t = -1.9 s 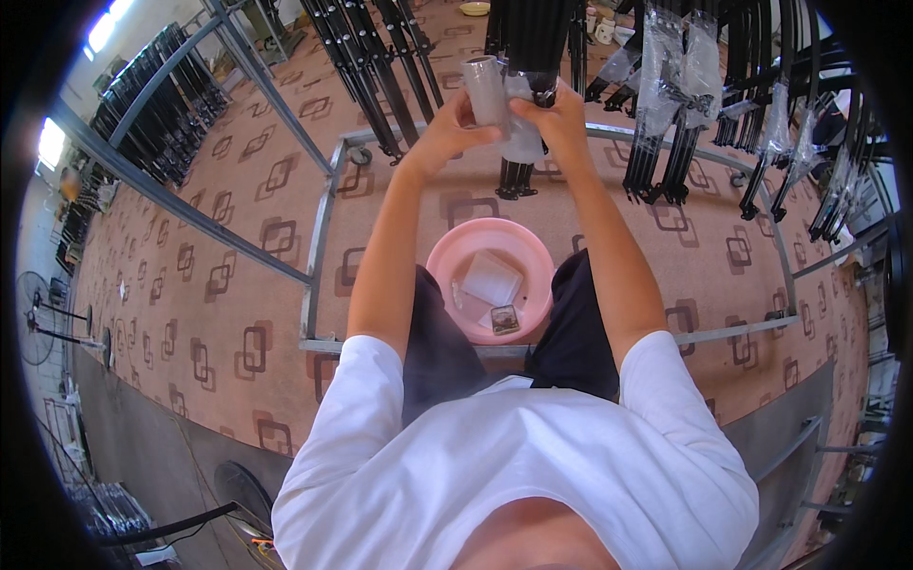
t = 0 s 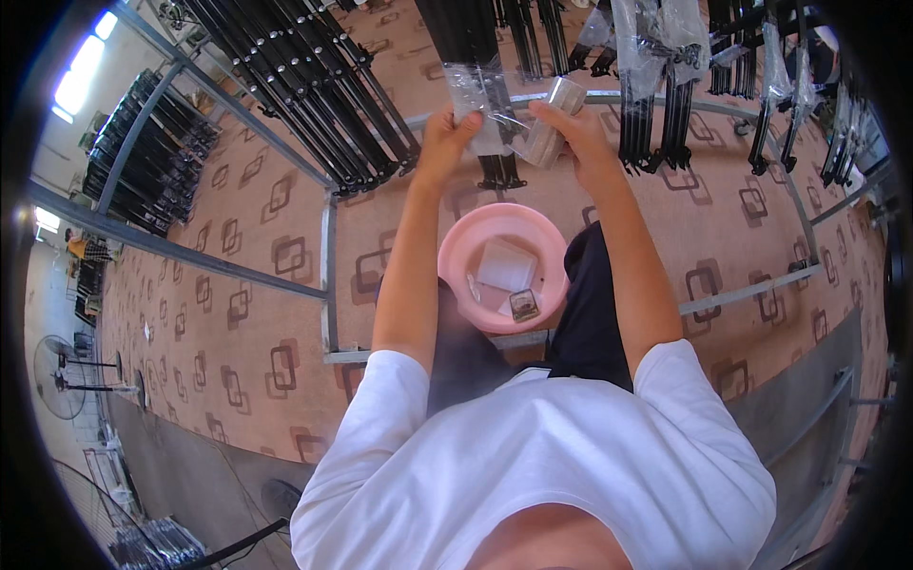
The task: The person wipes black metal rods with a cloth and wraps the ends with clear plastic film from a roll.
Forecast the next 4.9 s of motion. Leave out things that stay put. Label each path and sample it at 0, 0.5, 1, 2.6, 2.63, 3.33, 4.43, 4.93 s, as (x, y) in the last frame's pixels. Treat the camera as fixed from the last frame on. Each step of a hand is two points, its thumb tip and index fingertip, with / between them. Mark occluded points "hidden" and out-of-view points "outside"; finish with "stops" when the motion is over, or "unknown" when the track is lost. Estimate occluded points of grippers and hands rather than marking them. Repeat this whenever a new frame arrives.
roll of clear plastic film: (549, 121) (495, 78) hidden (423, 157) (423, 157) (428, 149) (526, 154) (581, 141)
bundle of bent black metal rods: (465, 46) (450, 43) (461, 41) (483, 1) outside outside outside (491, 22)
left hand: (482, 113)/(485, 105) (452, 115)/(470, 108) (456, 101)/(466, 88) (424, 152)/(422, 133) (423, 152)/(420, 134) (450, 167)/(435, 129) (502, 75)/(471, 46) (496, 50)/(509, 52)
right hand: (535, 111)/(539, 104) (470, 98)/(462, 72) (486, 105)/(472, 86) (455, 74)/(451, 60) (456, 74)/(452, 60) (472, 78)/(472, 67) (511, 154)/(529, 117) (567, 128)/(572, 113)

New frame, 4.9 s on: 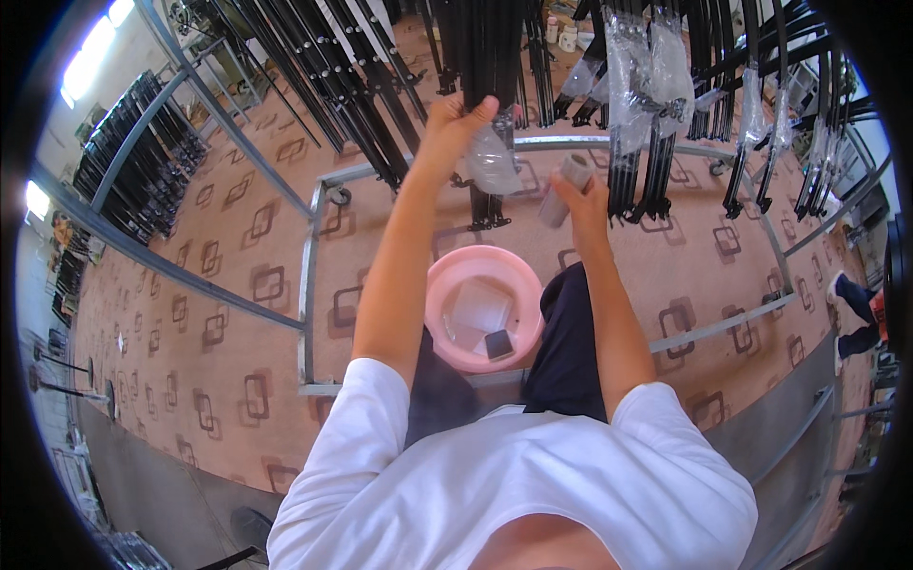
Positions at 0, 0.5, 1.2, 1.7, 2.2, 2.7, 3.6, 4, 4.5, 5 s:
roll of clear plastic film: (565, 190) (515, 166) (449, 141) (433, 167) (418, 194) (467, 202) (539, 188) hidden hidden hidden
bundle of bent black metal rods: (488, 68) (446, 89) (481, 75) (481, 65) (477, 74) (467, 86) (479, 85) (459, 82) (470, 87) (487, 89)
left hand: (493, 100)/(504, 102) (465, 155)/(449, 122) (443, 178)/(437, 149) (451, 144)/(481, 144) (385, 182)/(429, 180) (464, 224)/(452, 204) (470, 201)/(488, 171) (445, 199)/(459, 168) (456, 196)/(452, 171) (478, 193)/(474, 174)
right hand: (552, 178)/(558, 163) (460, 157)/(445, 134) (477, 138)/(454, 133) (451, 185)/(481, 150) (451, 183)/(475, 150) (455, 220)/(474, 194) (514, 204)/(521, 179) (466, 159)/(456, 137) (467, 156)/(452, 147) (492, 176)/(486, 160)

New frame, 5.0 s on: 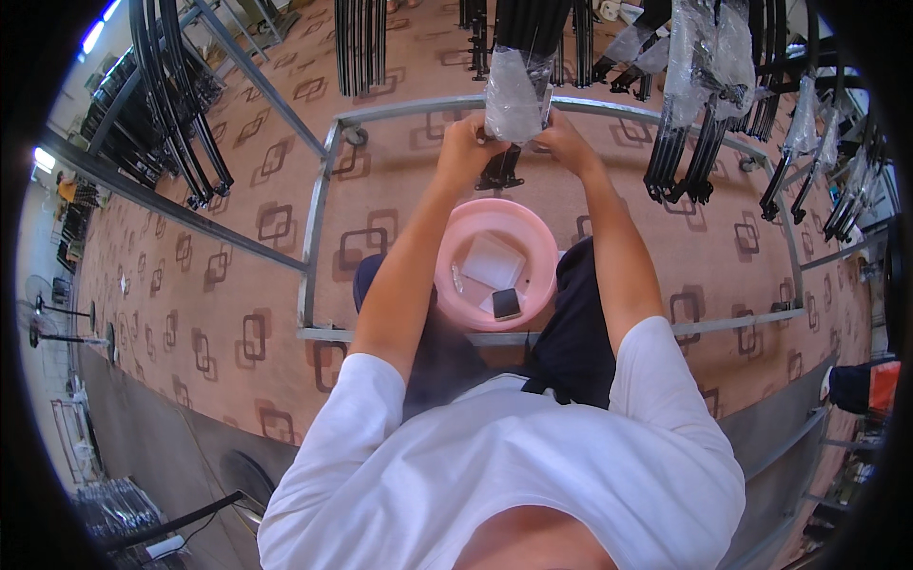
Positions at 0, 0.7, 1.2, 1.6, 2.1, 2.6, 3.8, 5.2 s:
roll of clear plastic film: hidden (467, 81) (448, 114) (439, 124) (458, 146) (517, 149) (572, 162) (608, 195)
bundle of bent black metal rods: (526, 36) (508, 36) (508, 31) (505, 33) (507, 28) (552, 19) (572, 23) (583, 27)
left hand: (505, 144)/(503, 124) (491, 146)/(488, 123) (462, 130)/(441, 102) (448, 147)/(452, 122) (464, 178)/(458, 147) (479, 179)/(483, 141) (551, 146)/(527, 90) (557, 160)/(533, 101)
right hand: (522, 128)/(516, 111) (496, 101)/(481, 92) (481, 132)/(476, 111) (477, 145)/(475, 128) (475, 141)/(475, 125) (491, 159)/(520, 138) (561, 168)/(567, 144) (618, 197)/(579, 153)

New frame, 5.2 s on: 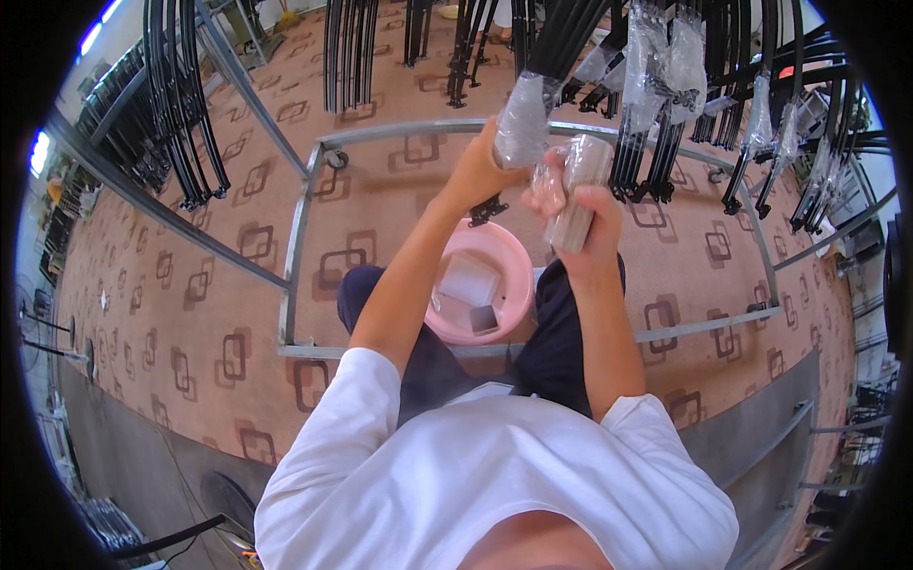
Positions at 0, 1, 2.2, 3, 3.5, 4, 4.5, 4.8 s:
roll of clear plastic film: (578, 192) (654, 93) (576, 289) (537, 143) (525, 171) (533, 211) (528, 169) (539, 174)
bundle of bent black metal rods: (556, 50) (562, 50) (538, 50) (548, 27) (537, 33) (538, 104) (511, 34) (523, 46)
left hand: (532, 170)/(510, 117) (523, 142)/(516, 127) (578, 148)/(574, 140) (612, 98)/(627, 92) (523, 81)/(532, 69) (507, 95)/(517, 87) (545, 84)/(557, 91) (500, 112)/(468, 75)
right hand: (587, 193)/(551, 157) (654, 102)/(631, 46) (554, 317)/(534, 245) (525, 129)/(520, 115) (508, 149)/(505, 130) (516, 175)/(519, 157) (494, 144)/(502, 135) (504, 145)/(508, 136)

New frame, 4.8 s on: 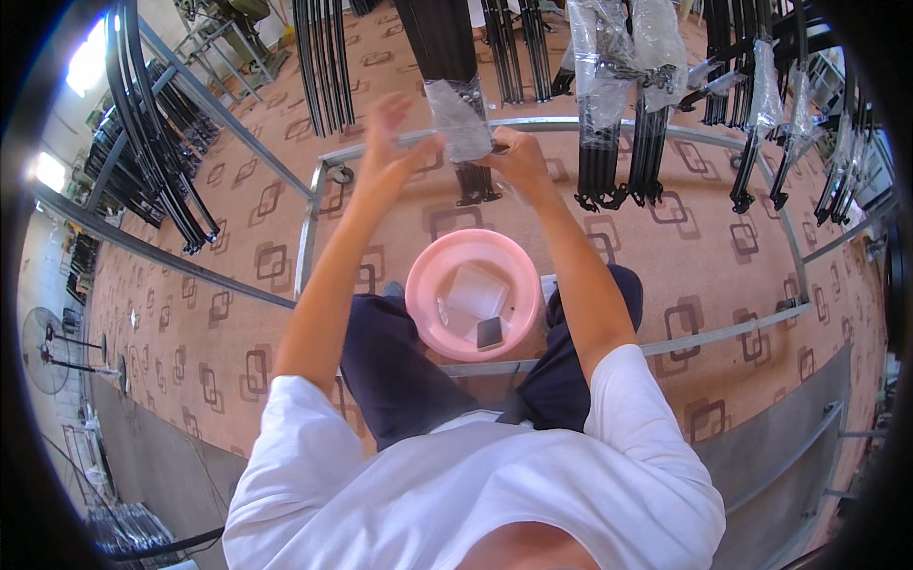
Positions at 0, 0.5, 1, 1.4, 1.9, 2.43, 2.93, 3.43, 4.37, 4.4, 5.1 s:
roll of clear plastic film: (515, 185) (517, 202) (519, 219) (521, 231) (520, 262) (513, 274) (532, 208) (502, 103) (522, 48) (525, 44) (520, 40)
bundle of bent black metal rods: (442, 54) (443, 64) (429, 51) outside (453, 2) outside outside hidden hidden hidden outside
left hand: (438, 132)/(406, 95) (473, 96)/(495, 87) (457, 116)/(460, 108) (459, 102)/(460, 87) (472, 126)/(478, 70) (482, 118)/(480, 72) (452, 5)/outside outside outside outside outside
right hand: (471, 159)/(478, 147) (478, 155)/(483, 144) (471, 163)/(471, 149) (489, 186)/(497, 165) (490, 218)/(489, 204) (481, 230)/(480, 222) (505, 156)/(509, 129) (500, 51)/(527, 37) outside outside outside

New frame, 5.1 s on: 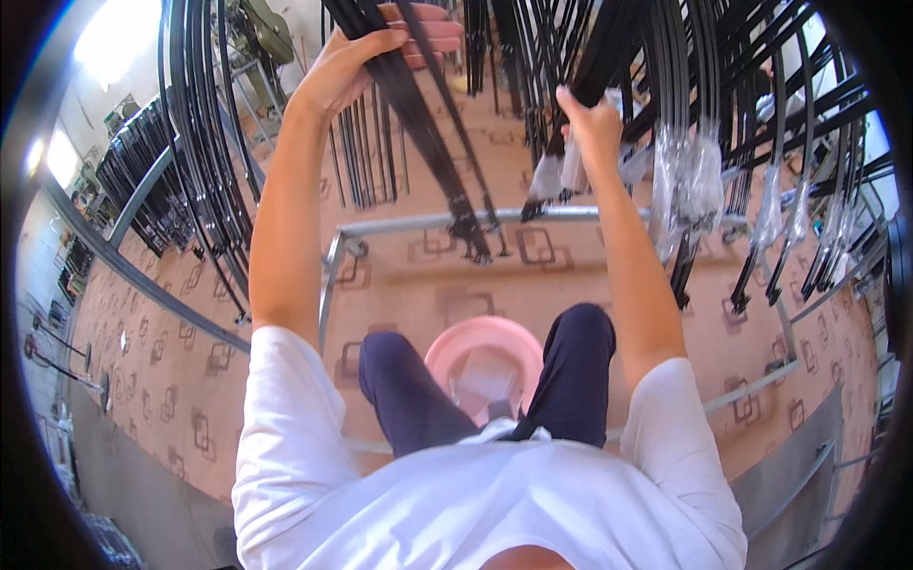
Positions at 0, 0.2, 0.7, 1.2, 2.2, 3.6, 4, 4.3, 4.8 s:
roll of clear plastic film: (573, 165) (547, 194) (537, 206) (517, 227) (543, 223) (475, 409) (477, 402) stops
bundle of bent black metal rods: (407, 100) (448, 141) (489, 157) (457, 132) (446, 165) hidden (459, 226) (456, 206) (454, 181)
white foam wrapping sheet: (488, 376) (488, 376) (488, 376) (488, 376) (488, 376) (488, 376) (483, 375) (486, 373) (492, 274)
left hand: (406, 33)/(436, 13) (461, 85)/(476, 70) (490, 148)/(477, 126) (469, 146)/(437, 134) (448, 143)/(457, 132) unknown
right hand: (558, 93)/(577, 107) (532, 130)/(555, 112) (495, 170)/(490, 164) (465, 187)/(459, 172) (477, 176)/(472, 179) (466, 403)/(474, 401) (488, 376)/(496, 365) (486, 378)/(493, 372) (496, 260)/(498, 261)

